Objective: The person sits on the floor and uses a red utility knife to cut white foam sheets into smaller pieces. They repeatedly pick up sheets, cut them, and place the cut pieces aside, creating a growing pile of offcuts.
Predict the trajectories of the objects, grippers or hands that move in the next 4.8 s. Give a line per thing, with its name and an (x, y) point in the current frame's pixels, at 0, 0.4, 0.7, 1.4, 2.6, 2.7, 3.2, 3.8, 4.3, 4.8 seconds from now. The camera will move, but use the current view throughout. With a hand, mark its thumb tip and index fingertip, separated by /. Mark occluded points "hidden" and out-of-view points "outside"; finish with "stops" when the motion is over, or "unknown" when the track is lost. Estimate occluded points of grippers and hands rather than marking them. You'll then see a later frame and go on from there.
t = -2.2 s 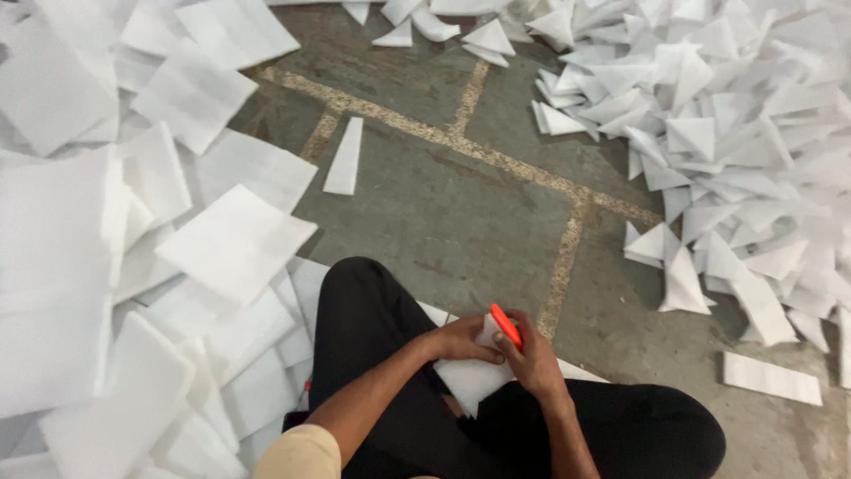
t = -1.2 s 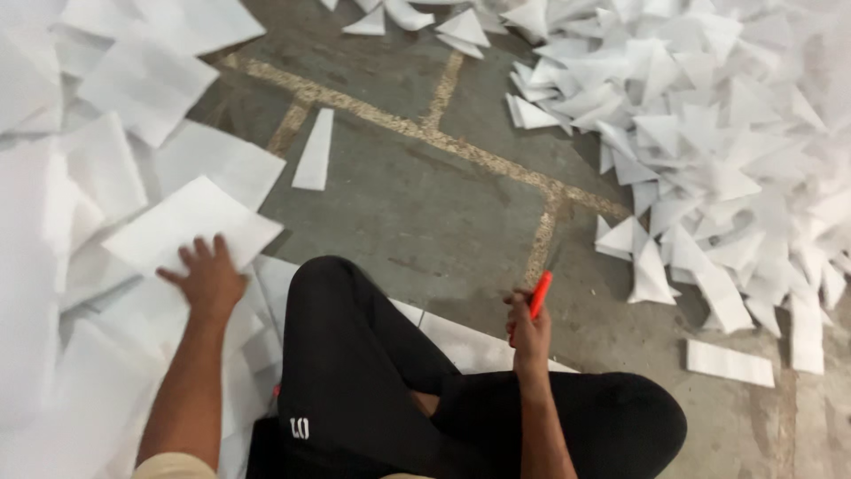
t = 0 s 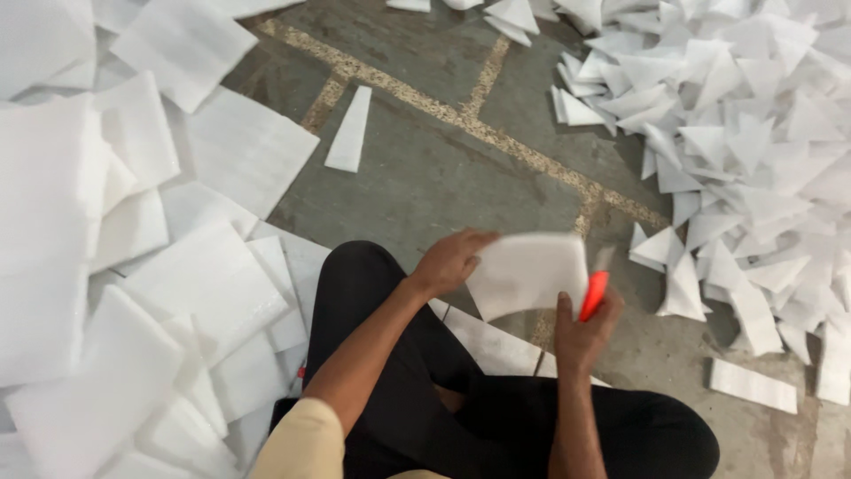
red utility knife: (594, 293) (632, 325) (626, 319) (513, 289) (476, 257) (480, 295) (481, 294) (472, 194) (480, 304) (483, 258)
white foam sheet: (527, 274) (535, 311) (539, 332) (468, 246) (470, 232) (472, 234) (468, 229) (472, 236) stops
left hand: (478, 260)/(496, 230) (495, 254)/(493, 261) (509, 292)/(512, 275) (438, 275)/(456, 228) (454, 269)/(452, 215) (455, 273)/(453, 216) (453, 267)/(446, 214) (455, 266)/(452, 216) (456, 268)/(454, 216) (463, 271)/(456, 222)
right hand: (569, 299)/(595, 288) (606, 318)/(591, 317) (590, 313)/(581, 316) (506, 313)/(519, 289) (480, 278)/(479, 251) (485, 321)/(485, 289) (483, 324)/(489, 293) (473, 212)/(475, 188) (484, 332)/(486, 304) (482, 283)/(490, 254)

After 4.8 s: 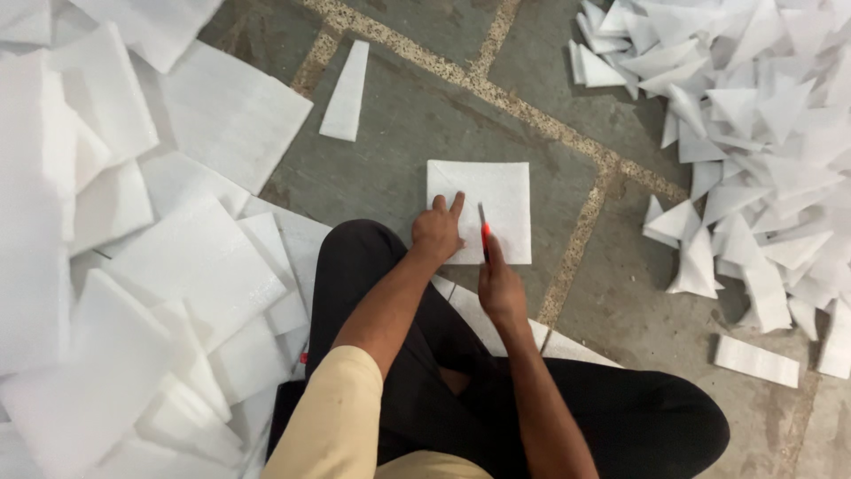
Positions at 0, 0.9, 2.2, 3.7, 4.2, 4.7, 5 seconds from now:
red utility knife: (485, 237) (486, 314) (487, 266) (516, 251) (507, 268) (583, 267) (533, 284)
white foam sheet: (479, 213) (478, 211) (478, 204) (481, 253) (483, 291) (496, 256) (497, 326)
left hand: (462, 248)/(456, 195) (463, 238)/(456, 202) (453, 222)/(464, 186) (476, 239)/(475, 214) (483, 301)/(483, 270) (460, 229)/(448, 207) (509, 322)/(518, 274)
right hand: (484, 263)/(493, 233) (490, 345)/(493, 311) (490, 296)/(492, 262) (488, 265)/(486, 260) (483, 294)/(509, 261) (546, 271)/(561, 276) (531, 299)/(544, 283)

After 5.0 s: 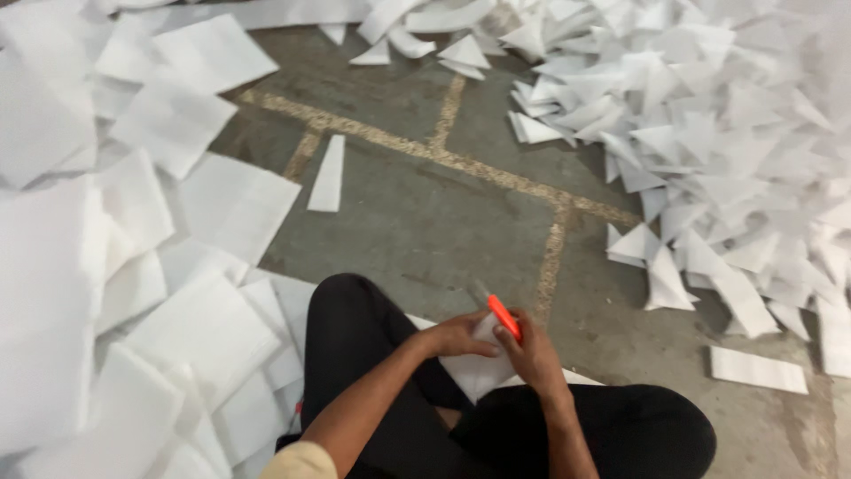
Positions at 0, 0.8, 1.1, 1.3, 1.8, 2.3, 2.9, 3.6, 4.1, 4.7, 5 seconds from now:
red utility knife: (503, 315) (541, 294) (519, 282) (516, 283) (519, 290) (457, 275) (431, 215) (466, 340) (443, 235) (452, 275) (469, 349)
white foam sheet: (199, 339) (199, 339) (188, 325) (237, 260) (432, 248) (439, 258) (442, 258) (454, 257) stops
left hand: (489, 355)/(492, 311) (306, 306)/(262, 260) (253, 351)/(223, 315) (276, 264)/(262, 229) (394, 246)/(354, 228) (427, 292)/(420, 239) (432, 290)/(423, 236) (437, 286)/(428, 255) (428, 284)/(427, 241) (431, 282)/(429, 245) (438, 294)/(429, 251)
right hand: (502, 328)/(514, 313) (520, 299)/(518, 298) (498, 291)/(499, 290) (497, 294)/(504, 280) (502, 307)/(512, 289) (461, 306)/(463, 271) (433, 233)/(431, 208) (474, 369)/(472, 335) (449, 259)/(450, 234) (457, 295)/(453, 268) (480, 378)/(478, 346)

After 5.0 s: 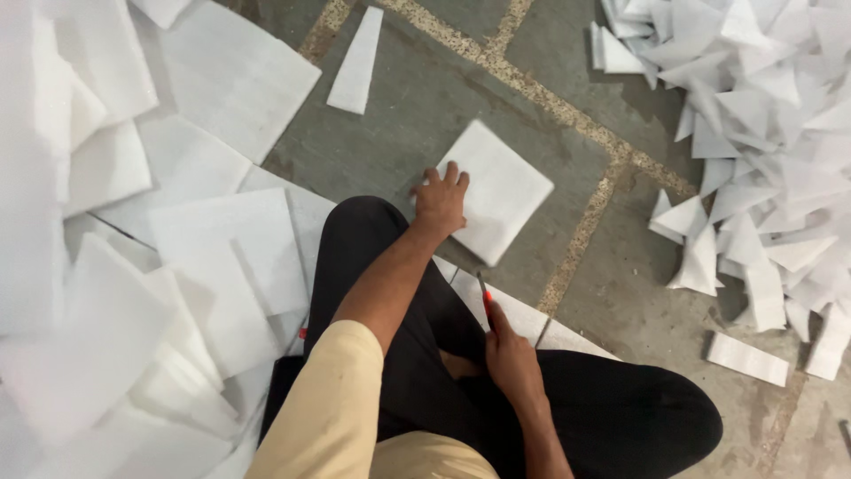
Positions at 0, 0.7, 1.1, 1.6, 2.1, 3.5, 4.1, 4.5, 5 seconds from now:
red utility knife: (487, 301) (491, 164) (488, 275) (491, 241) (489, 164) (541, 236) (528, 214) (521, 235) (519, 278)
white foam sheet: (484, 192) (486, 188) (486, 191) (484, 186) (483, 189) (486, 219) (486, 220) (494, 226) (482, 260)
left hand: (462, 229)/(464, 177) (466, 220)/(467, 168) (467, 225)/(466, 170) (466, 220)/(471, 175) (465, 216)/(471, 169) (468, 204)/(464, 187) (487, 186)/(481, 178) (492, 211)/(487, 189) (470, 258)/(476, 238)
right hand: (492, 334)/(497, 299) (489, 188)/(495, 160) (491, 305)/(495, 271) (489, 272)/(500, 241) (487, 187)/(495, 158) (520, 246)/(519, 253) (504, 228)/(506, 220) (501, 242)/(499, 237) (484, 287)/(512, 260)

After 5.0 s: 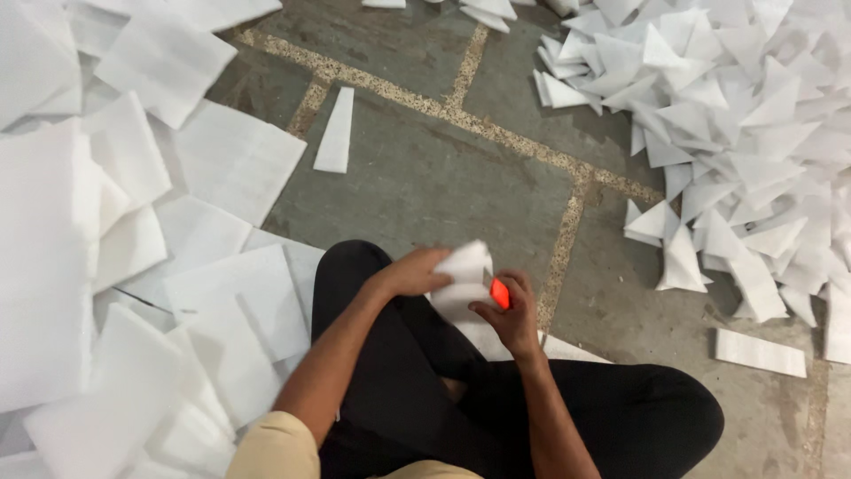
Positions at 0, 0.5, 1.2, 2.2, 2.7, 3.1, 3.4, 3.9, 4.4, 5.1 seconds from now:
red utility knife: (499, 291) (473, 330) (507, 332) (541, 295) (541, 300) (536, 296) (538, 296) (495, 290) (465, 190) (482, 296)
white foam sheet: (464, 282) (454, 329) (476, 363) hidden hidden hidden hidden hidden hidden hidden
white foam sheet: (239, 303) (239, 303) (239, 303) (239, 303) (237, 310) (317, 181) (450, 214) (465, 231) stops
left hand: (453, 282)/(458, 265) (444, 349)/(455, 300) (496, 363)/(488, 327) (466, 381)/(483, 319) (260, 302)/(250, 243) (357, 197)/(362, 181) (452, 259)/(474, 244) (453, 265)/(446, 212) stops
right hand: (469, 305)/(489, 276) (461, 354)/(474, 302) (504, 346)/(516, 322) (519, 306)/(522, 296) (519, 308)/(522, 299) (519, 317)/(529, 300) (525, 318)/(533, 296) (493, 317)/(507, 286) (466, 218)/(467, 189) (488, 326)/(487, 296)

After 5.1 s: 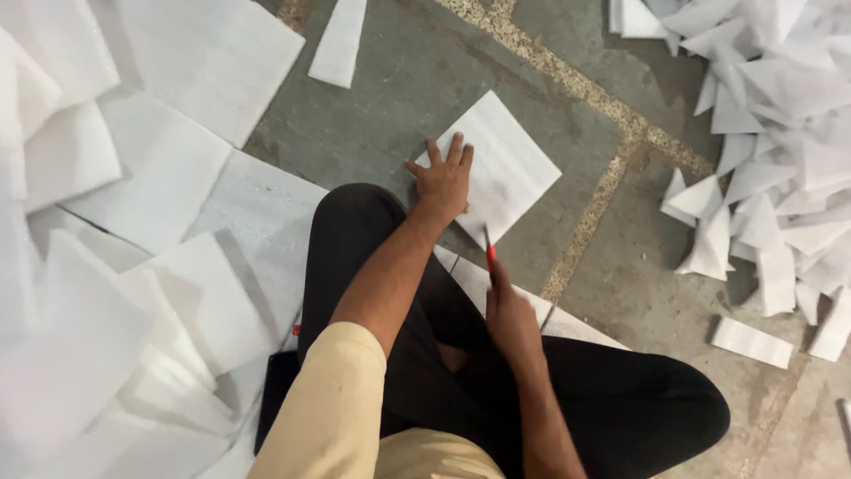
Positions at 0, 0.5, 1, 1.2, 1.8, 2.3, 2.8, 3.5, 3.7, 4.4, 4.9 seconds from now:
red utility knife: (492, 258) (495, 244) (491, 116) (489, 117) (493, 289) (494, 147) (492, 244) (494, 188) (493, 152) (495, 296) (550, 219)
white foam sheet: (488, 169) (482, 150) (487, 165) (486, 169) (494, 166) (487, 171) (489, 169) (486, 173) (487, 174) (486, 173) (492, 184)
left hand: (466, 210)/(468, 144) (460, 195)/(460, 144) (460, 178)/(468, 142) (460, 172)/(466, 143) (466, 206)/(464, 154) (469, 206)/(466, 148) (469, 205)/(466, 146) (470, 208)/(471, 151) (468, 201)/(472, 151) (469, 196)/(467, 155) (467, 163)/(454, 125)
right hand: (492, 293)/(497, 258) (493, 275)/(505, 240) (489, 150)/(495, 115) (488, 144)/(492, 112) (495, 317)/(501, 281) (492, 177)/(501, 145) (495, 274)/(499, 240) (491, 218)/(502, 184) (492, 182)/(500, 148) (492, 322)/(508, 289) (525, 235)/(524, 236)

